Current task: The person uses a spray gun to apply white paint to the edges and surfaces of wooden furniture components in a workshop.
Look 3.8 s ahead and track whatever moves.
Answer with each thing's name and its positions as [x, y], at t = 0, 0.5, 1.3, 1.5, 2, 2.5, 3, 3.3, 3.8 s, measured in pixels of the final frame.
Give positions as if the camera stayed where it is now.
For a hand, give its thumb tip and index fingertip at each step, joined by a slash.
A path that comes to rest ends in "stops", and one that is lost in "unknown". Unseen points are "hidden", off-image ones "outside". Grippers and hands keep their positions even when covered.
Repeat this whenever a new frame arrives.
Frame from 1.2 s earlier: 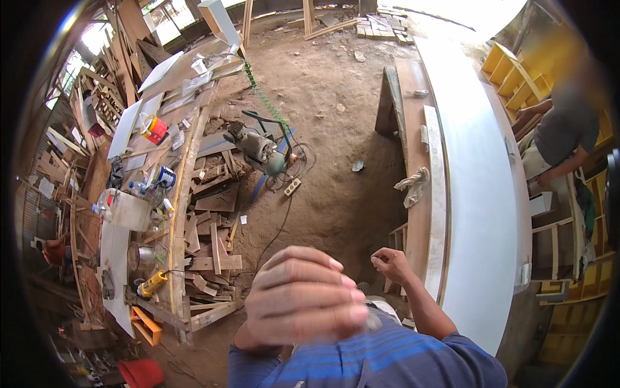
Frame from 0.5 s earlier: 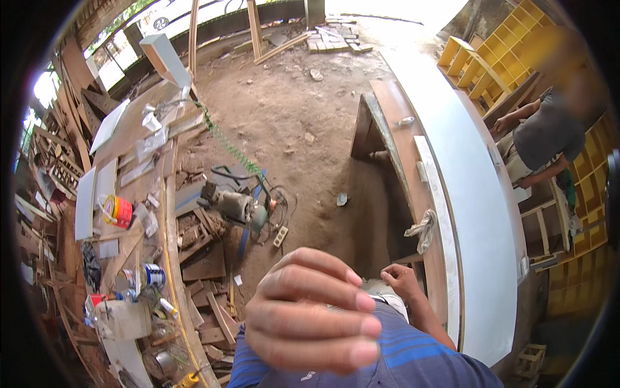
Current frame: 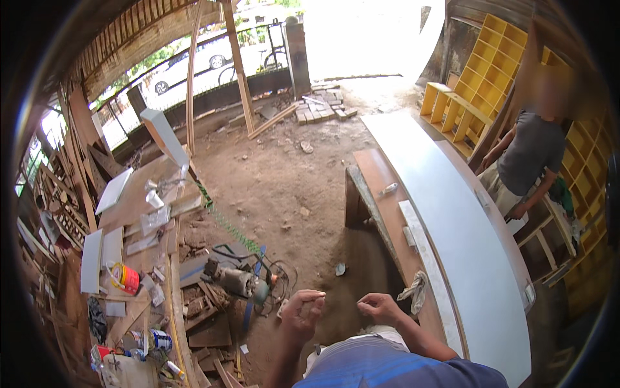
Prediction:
left hand: [321, 304]/[318, 293] [329, 296]/[358, 277] [346, 275]/[365, 275] [361, 276]/[386, 277] [360, 282]/[389, 282] [346, 288]/[374, 279] [349, 284]/[376, 276] [360, 285]/[386, 281] [359, 290]/[384, 285]
right hand: [358, 306]/[357, 305] [358, 310]/[359, 309] [383, 314]/[378, 312] [385, 317]/[382, 310] [378, 318]/[378, 315] [373, 317]/[372, 312] [375, 314]/[376, 311] [378, 315]/[380, 314] [378, 318]/[378, 315]

